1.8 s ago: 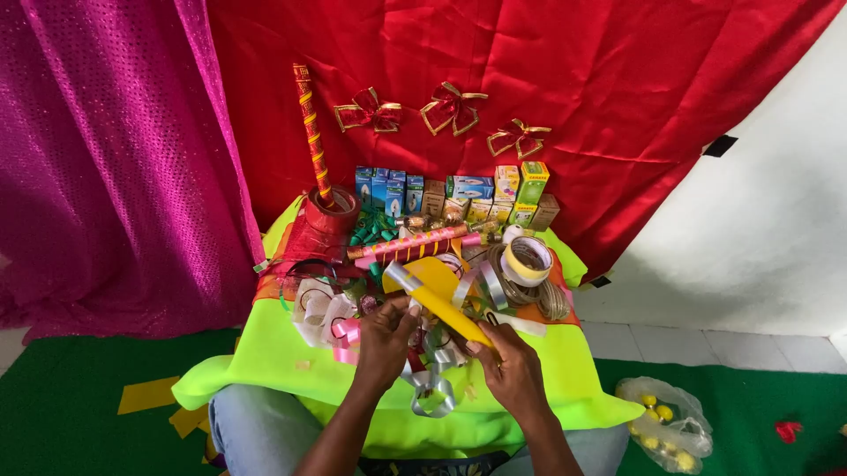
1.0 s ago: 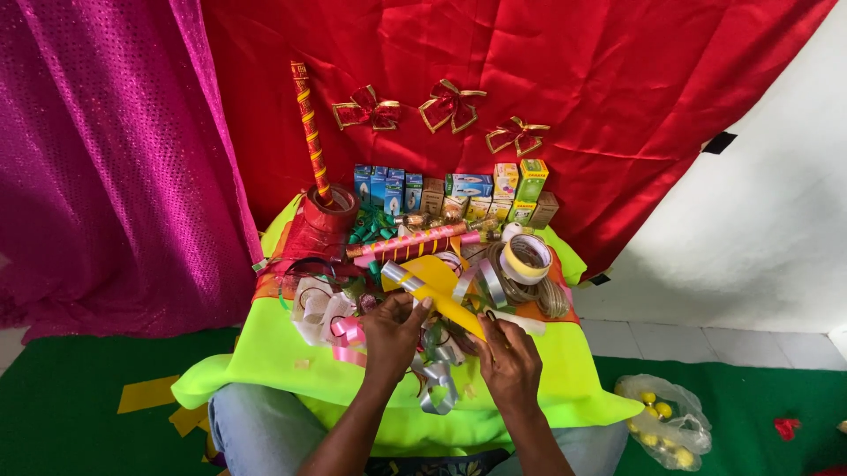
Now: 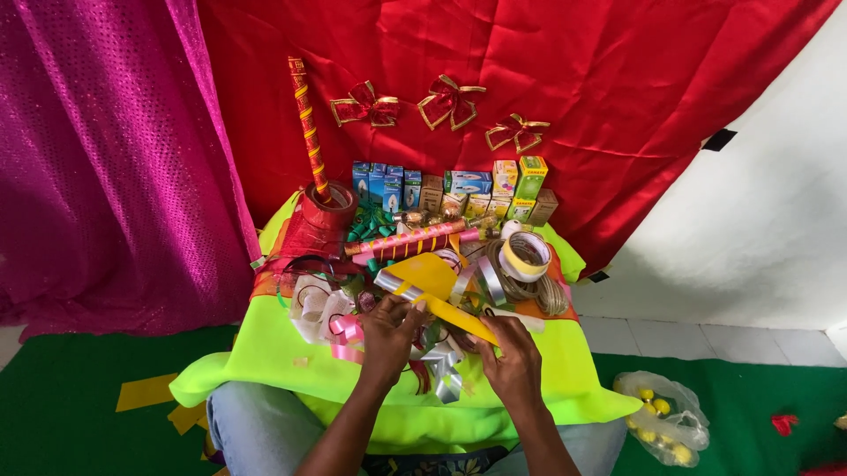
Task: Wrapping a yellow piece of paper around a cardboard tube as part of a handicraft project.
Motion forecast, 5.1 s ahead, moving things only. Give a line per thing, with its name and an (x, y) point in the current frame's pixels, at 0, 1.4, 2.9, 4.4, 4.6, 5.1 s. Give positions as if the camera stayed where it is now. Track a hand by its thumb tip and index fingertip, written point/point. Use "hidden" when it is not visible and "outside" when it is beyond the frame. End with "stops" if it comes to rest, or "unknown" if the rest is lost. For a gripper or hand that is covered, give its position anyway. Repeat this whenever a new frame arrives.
yellow paper-covered tube: (437, 307) (429, 316) (429, 317) (441, 323) (444, 326) (434, 326)
left hand: (424, 305)/(420, 300) (410, 312)/(415, 301) (409, 311)/(416, 305) (418, 315)/(425, 313) (419, 319)/(426, 314) (411, 319)/(421, 308)
right hand: (477, 336)/(484, 318) (477, 347)/(476, 331) (473, 347)/(480, 329) (439, 339)/(456, 309) (443, 329)/(447, 318) (443, 349)/(449, 318)

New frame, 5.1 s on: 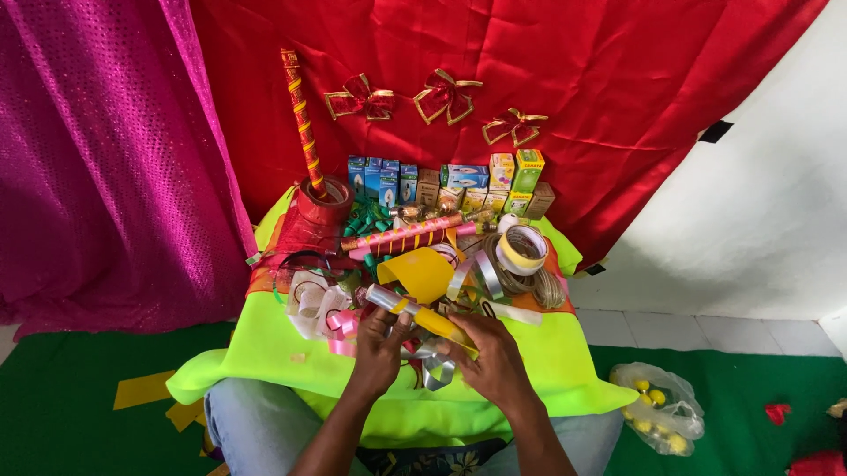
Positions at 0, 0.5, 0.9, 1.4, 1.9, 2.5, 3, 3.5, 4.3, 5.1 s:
yellow paper-covered tube: (431, 321) (444, 323) (453, 327) (433, 320) (432, 326) (440, 317) (443, 299) (448, 307) (451, 303) (455, 301)
silver ribbon strip: (433, 360) (436, 359) (437, 360) (436, 354) (427, 357) (425, 359) (425, 353) (427, 351) (427, 349) (425, 338)
left hand: (409, 315)/(419, 303) (424, 323)/(427, 309) (423, 319)/(425, 311) (403, 311)/(409, 301) (399, 319)/(403, 306) (398, 322)/(398, 311) (404, 327)/(401, 325) (405, 329)/(397, 335) (405, 331)/(405, 325) (412, 316)/(415, 317)
right hand: (442, 344)/(447, 313) (448, 336)/(454, 319) (447, 335)/(456, 318) (472, 347)/(471, 331) (477, 347)/(470, 334) (486, 339)/(480, 324) (496, 335)/(492, 322) stops

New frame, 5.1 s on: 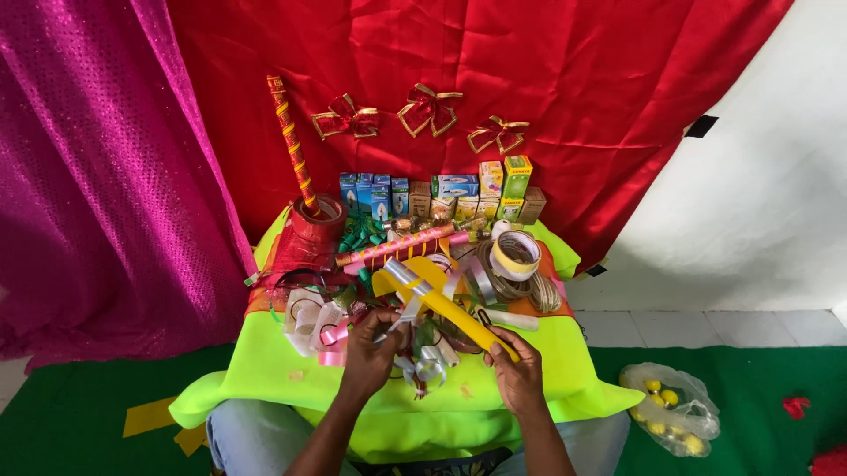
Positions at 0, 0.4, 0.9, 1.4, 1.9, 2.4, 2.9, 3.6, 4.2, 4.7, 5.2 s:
yellow paper-covered tube: (450, 309) (448, 312) (445, 316) (444, 320) (442, 325) (439, 329) (438, 326) (432, 330) (431, 327) (429, 333) (423, 323)
left hand: (404, 326)/(407, 327) (415, 330)/(409, 336) (412, 335)/(410, 345) (361, 301)/(416, 309) (400, 315)/(406, 290) (416, 332)/(408, 308) (418, 334)/(404, 326) (415, 327)/(411, 318) (409, 328)/(401, 309) (411, 329)/(408, 315) (396, 322)/(394, 307)
right hand: (492, 346)/(490, 329) (492, 347)/(489, 328) (488, 349)/(487, 329) (489, 351)/(486, 332) (488, 353)/(485, 335) (486, 354)/(482, 335) (482, 354)/(479, 336) (469, 361)/(472, 341) (477, 353)/(479, 336) (475, 355)/(477, 340) (485, 353)/(501, 314)

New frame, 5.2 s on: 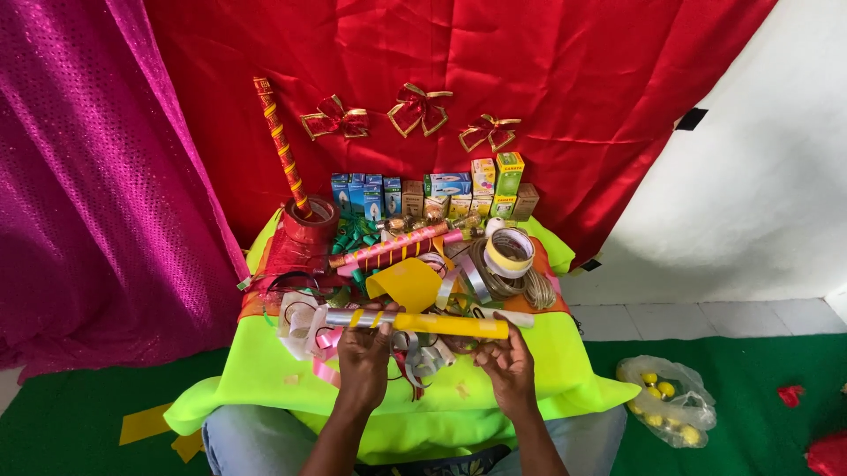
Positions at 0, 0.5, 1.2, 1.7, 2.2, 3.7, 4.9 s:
yellow paper-covered tube: (417, 324) (421, 317) (420, 317) (408, 309) (401, 310) (387, 291) (389, 316)
silver ribbon strip: (423, 357) (418, 348) (417, 344) (431, 354) (463, 333) (465, 287) (441, 308)
left hand: (389, 324)/(387, 309) (396, 323)/(390, 308) (398, 329)/(389, 314) (387, 313)/(390, 301) (385, 314)/(386, 304) (374, 271)/(358, 235) (372, 276)/(374, 253)
right hand: (479, 353)/(495, 313) (435, 351)/(429, 332) (419, 353)/(431, 329) (429, 365)/(432, 346) (506, 339)/(502, 330) (522, 297)/(518, 291) (486, 308)/(466, 303)

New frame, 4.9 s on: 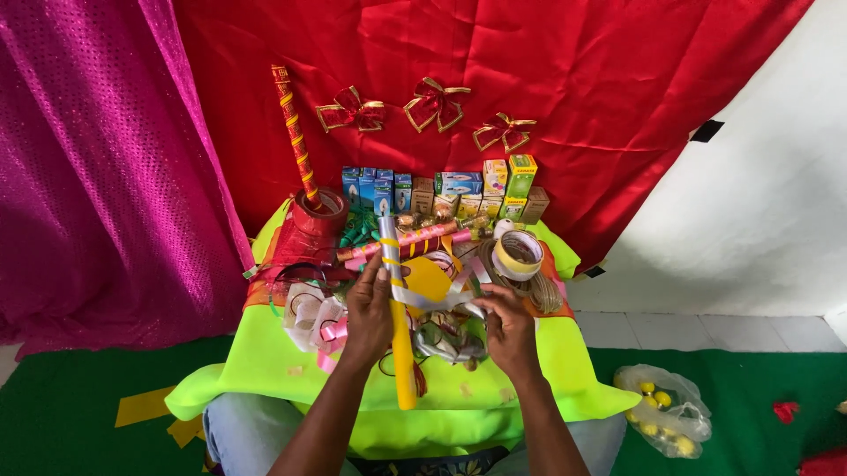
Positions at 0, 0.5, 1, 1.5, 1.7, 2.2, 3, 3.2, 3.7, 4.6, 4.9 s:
yellow paper-covered tube: (398, 312) (424, 334) (429, 339) (429, 335) (430, 331) (423, 312) (459, 310) (464, 306) (458, 302) (434, 306) (436, 302)
silver ribbon strip: (450, 307) (444, 326) (440, 334) (437, 333) (435, 334) (424, 354) (434, 329) (437, 328) (440, 337) stops
left hand: (382, 271)/(385, 247) (419, 297)/(418, 267) (421, 300)/(428, 275) (416, 302)/(430, 285) (416, 301)/(434, 285) (405, 294)/(410, 279) (429, 314)/(433, 309) (434, 318)/(437, 308) (443, 324)/(443, 317) (442, 318)/(435, 308) (442, 319)/(436, 306)
right hand: (495, 308)/(475, 303) (453, 321)/(450, 299) (441, 322)/(442, 326) (437, 318)/(446, 323) (442, 313)/(444, 316) (427, 338)/(431, 300) (462, 328)/(458, 295) (466, 324)/(467, 291) (455, 321)/(461, 292) (448, 341)/(448, 295) (451, 343)/(451, 305)

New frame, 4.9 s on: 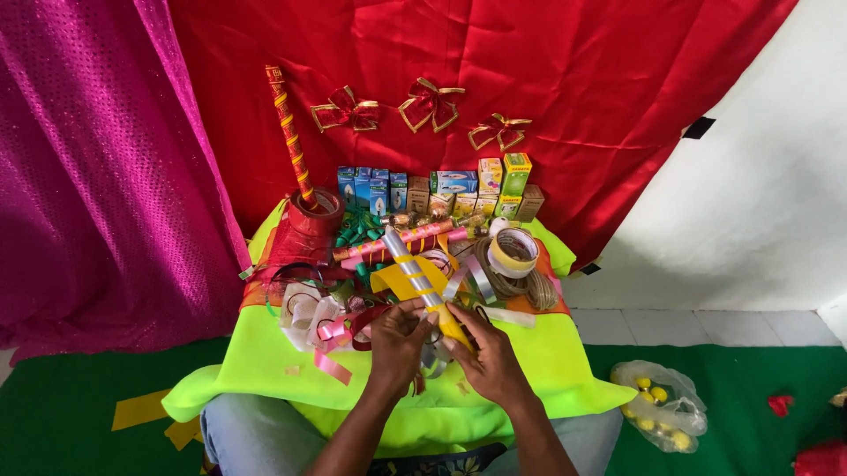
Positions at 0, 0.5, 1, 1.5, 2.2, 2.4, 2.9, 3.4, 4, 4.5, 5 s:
yellow paper-covered tube: (431, 300) (443, 294) (419, 300) (422, 298) (414, 278) (411, 275) (403, 280) (395, 283) (399, 285) stops
left hand: (438, 317)/(432, 304) (437, 319)/(441, 307) (431, 318)/(420, 308) (434, 319)/(427, 305) (432, 303)/(432, 281) (432, 303)/(432, 283) (424, 299)/(426, 293) (412, 296)/(417, 301) (411, 297)/(424, 297) stops
right hand: (447, 340)/(446, 303) (453, 330)/(459, 293) (441, 333)/(431, 302) (445, 332)/(444, 303) (449, 328)/(448, 301) (448, 324)/(449, 298) (444, 323)/(445, 302) (437, 327)/(438, 308) (442, 332)/(444, 303) stops

